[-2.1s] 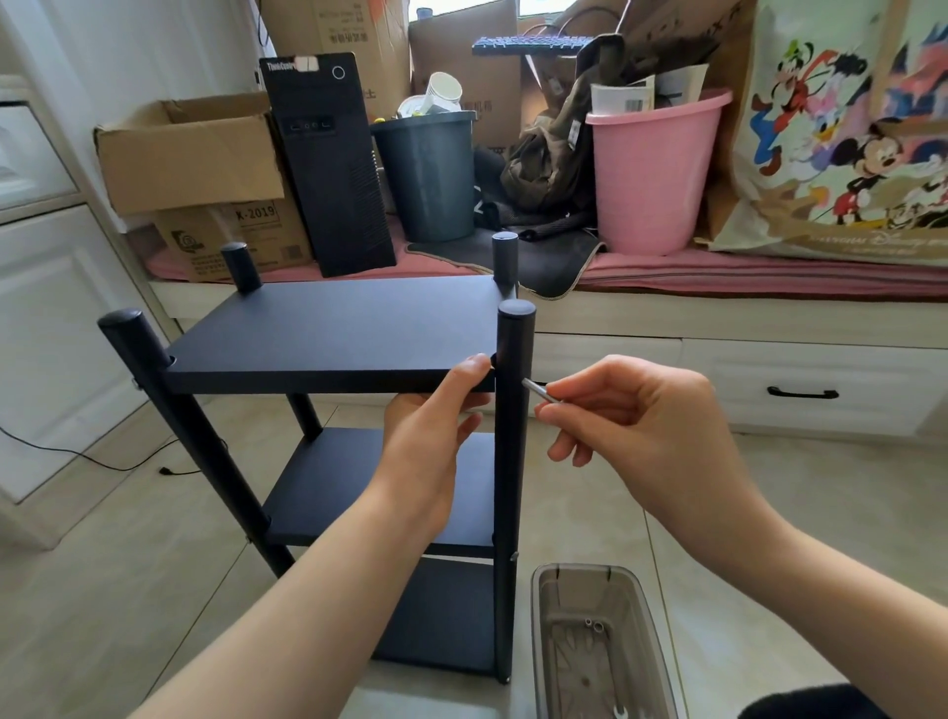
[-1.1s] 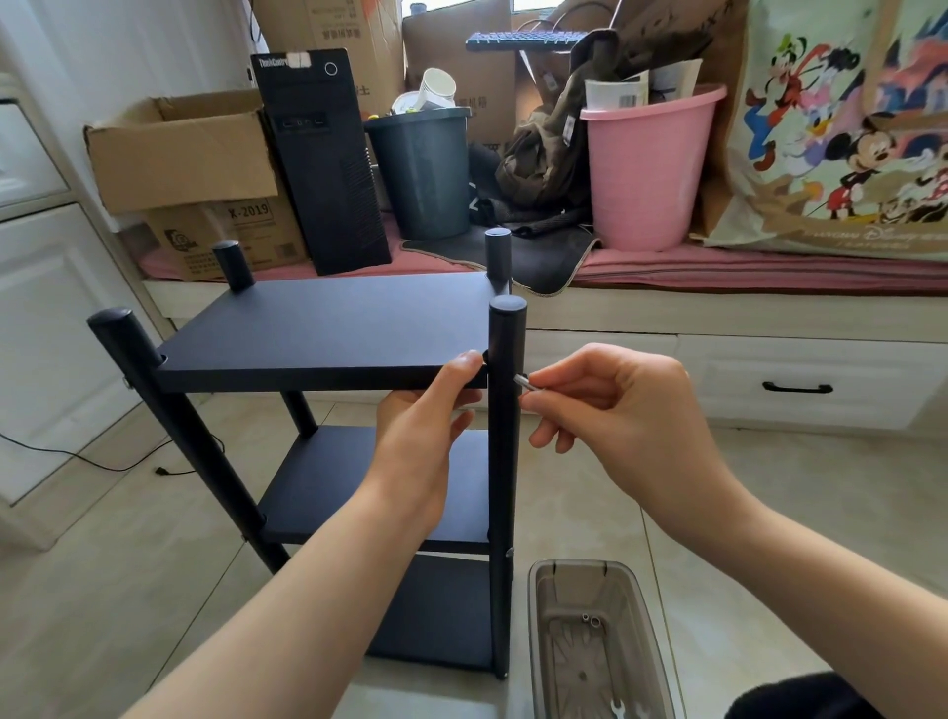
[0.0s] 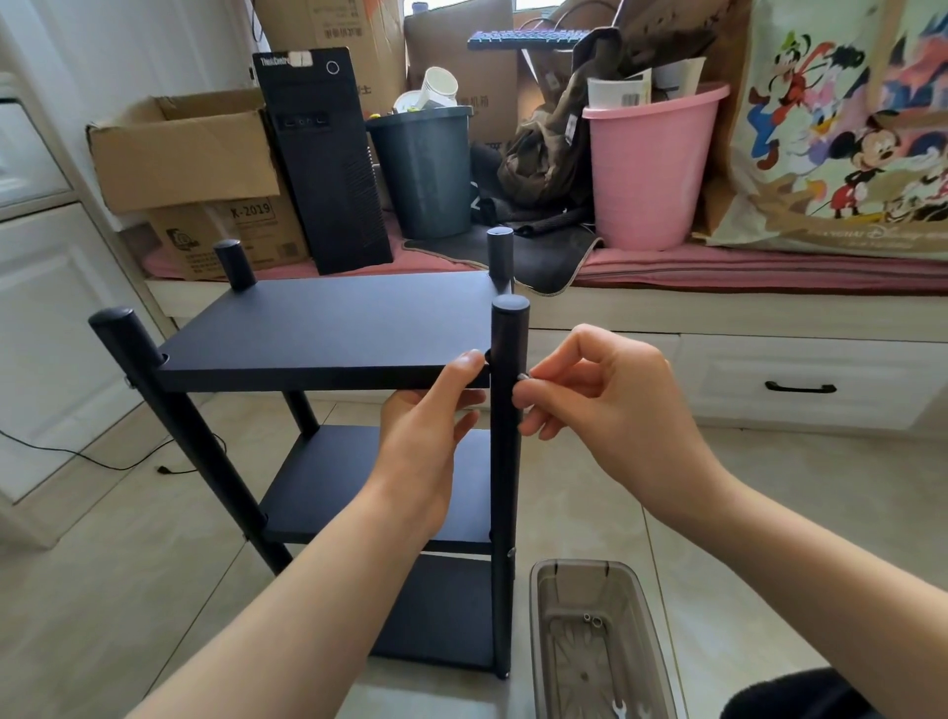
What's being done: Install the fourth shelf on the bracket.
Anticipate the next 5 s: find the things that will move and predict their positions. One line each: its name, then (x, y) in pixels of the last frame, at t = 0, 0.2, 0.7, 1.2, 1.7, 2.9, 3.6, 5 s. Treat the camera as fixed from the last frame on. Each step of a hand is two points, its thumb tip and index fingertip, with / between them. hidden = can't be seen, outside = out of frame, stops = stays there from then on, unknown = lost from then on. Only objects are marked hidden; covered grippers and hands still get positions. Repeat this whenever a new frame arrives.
black three-tier shelf rack: (372, 458) (372, 458) (372, 459) (374, 458) (375, 457) (369, 458) (380, 453) (400, 414)
left hand: (471, 352)/(488, 364) (472, 350)/(487, 363) (470, 352)/(489, 362) (468, 352)/(490, 362) (473, 349)/(494, 356) (533, 388)/(485, 326) (537, 371)/(501, 326) (535, 358)/(499, 343)
right hand: (516, 388)/(539, 388) (515, 387)/(534, 390) (511, 385)/(532, 380) (518, 386)/(536, 383) (520, 382)/(529, 382) (520, 364)/(498, 306) (493, 331)/(468, 344) (589, 623)/(591, 621)

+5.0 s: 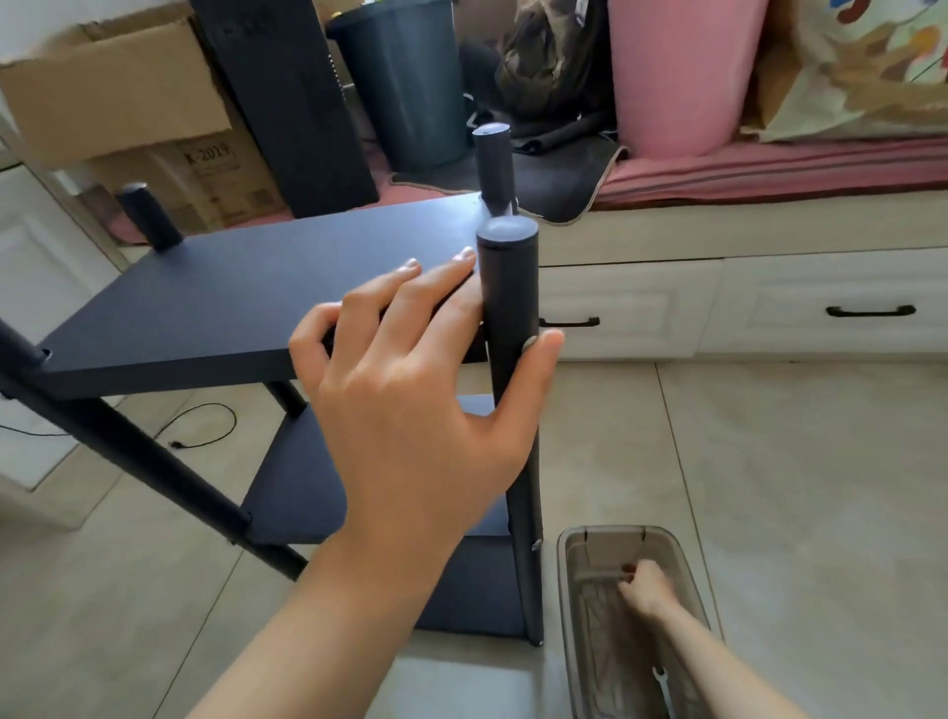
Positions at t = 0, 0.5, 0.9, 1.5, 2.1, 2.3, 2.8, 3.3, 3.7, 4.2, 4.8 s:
black three-tier shelf rack: (348, 415) (390, 371) (415, 359) (400, 373) (341, 475) (330, 462) (277, 479) (140, 565) (247, 561) (273, 565) (260, 558)
silver screw: (530, 342) (545, 334) (549, 332) (552, 325) hidden hidden hidden hidden hidden (117, 667) (124, 672)
left hand: (537, 320)/(487, 298) (561, 303)/(510, 291) (569, 296)/(514, 283) (573, 295)/(519, 286) (568, 306)/(516, 278) (524, 290)/(478, 259) (286, 197)/(282, 202) outside (28, 632)/(68, 609) (120, 671)/(132, 634) (131, 669)/(115, 641)
right hand: (622, 587)/(624, 584) (646, 563)/(642, 570) (665, 541)/(656, 545) (643, 523)/(647, 518) (575, 431)/(564, 437) (552, 435)/(541, 442) (444, 363)/(440, 381) (216, 387)/(228, 401) (245, 456)/(249, 468) (284, 506)/(286, 513) (125, 482)/(141, 487)

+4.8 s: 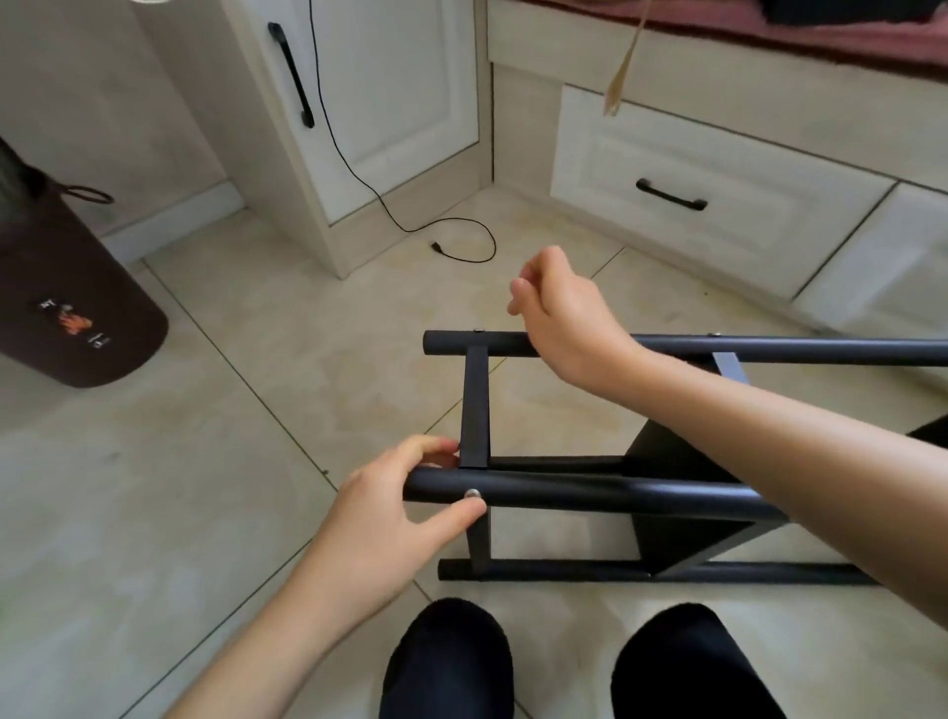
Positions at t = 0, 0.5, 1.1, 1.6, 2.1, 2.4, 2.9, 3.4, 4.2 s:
black three-tier shelf rack: (681, 474) (676, 454) (668, 448) (665, 446) (664, 447) (661, 443) (662, 442) (661, 444) (670, 437)
silver screw: (472, 494) (473, 496) (468, 517) (464, 524) (467, 536) (466, 532) stops
left hand: (486, 498)/(464, 449) (522, 511)/(444, 478) (515, 537)/(443, 484) (505, 558)/(454, 468) (494, 564)/(449, 485) (494, 552)/(452, 479) (491, 536)/(487, 428) (490, 530)/(486, 434) (486, 524)/(490, 438)
right hand: (516, 274)/(520, 288) (440, 302)/(455, 310) (433, 312)/(444, 315) (429, 320)/(440, 319) (425, 327)/(437, 329) (424, 328)/(435, 328) (429, 315)/(440, 325) (429, 314)/(436, 330) (493, 475)/(482, 475)

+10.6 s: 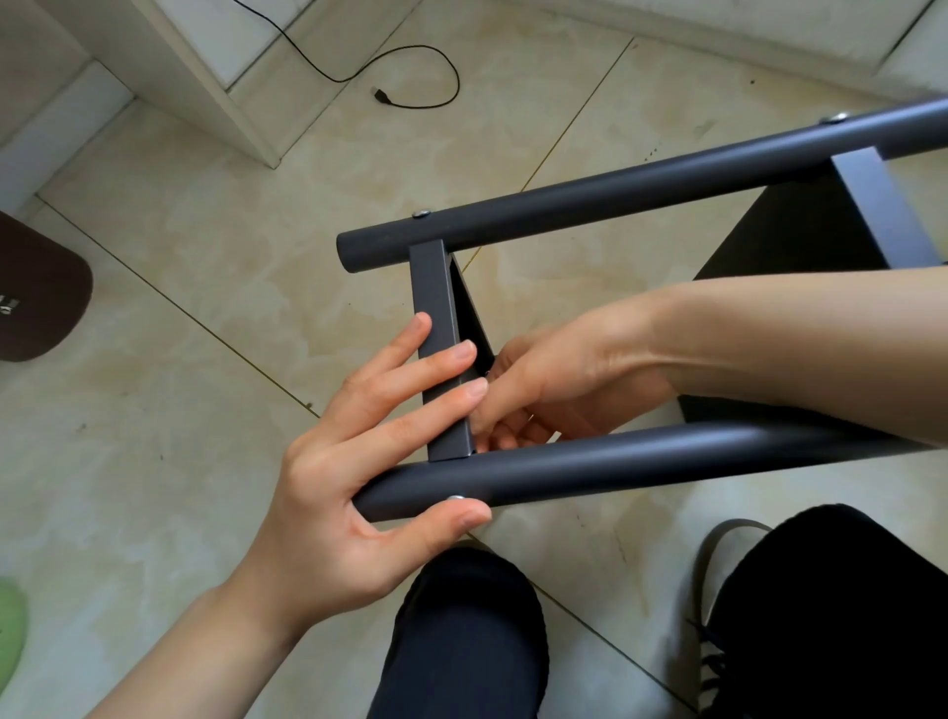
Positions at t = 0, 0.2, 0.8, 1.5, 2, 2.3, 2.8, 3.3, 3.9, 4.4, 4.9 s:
black three-tier shelf rack: (785, 289) (788, 287) (782, 285) (784, 288) (784, 287) (783, 290) (782, 287) (841, 333) (892, 344) (875, 346) outside
silver screw: (456, 498) (459, 498) (458, 497) (457, 498) (458, 498) (456, 499) (456, 498) (459, 486) (461, 473) (452, 435) (138, 36)
left hand: (490, 472)/(470, 377) (491, 473)/(471, 377) (491, 471)/(468, 377) (491, 469)/(468, 376) (491, 469)/(468, 376) (489, 469)/(466, 376) (491, 469)/(468, 376) (497, 490)/(480, 373) (512, 497)/(409, 379) (491, 454)/(479, 423) (297, 328)/(236, 136)
right hand: (458, 447)/(475, 464) (468, 441)/(484, 455) (466, 439)/(483, 457) (462, 438)/(472, 456) (464, 443)/(476, 453) (459, 444)/(467, 455) (464, 444)/(467, 460) (465, 431)/(466, 452) (540, 447)/(625, 461) (548, 391)/(604, 434) unknown

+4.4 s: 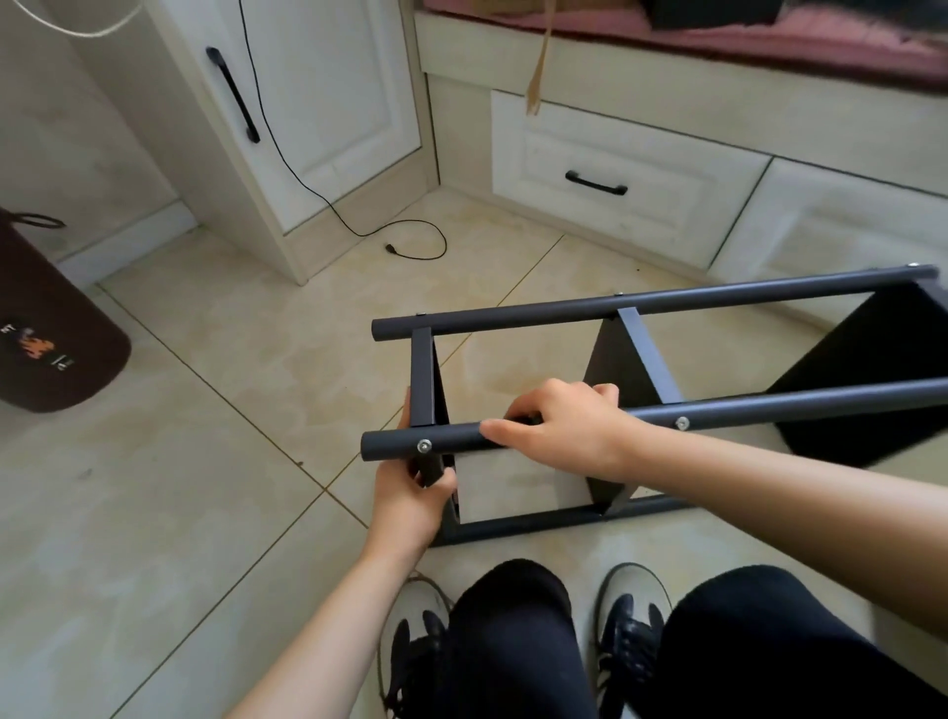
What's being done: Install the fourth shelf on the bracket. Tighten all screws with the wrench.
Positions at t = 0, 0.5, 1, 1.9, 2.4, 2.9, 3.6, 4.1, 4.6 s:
black three-tier shelf rack: (637, 403) (605, 393) (534, 350) outside outside outside outside outside outside
silver screw: (424, 446) (379, 274) outside hidden hidden hidden hidden hidden hidden
left hand: (445, 474)/(440, 448) (383, 351)/(381, 291) outside outside unknown
right hand: (477, 408)/(509, 444) (473, 239)/(489, 322) outside/(663, 69) outside unknown

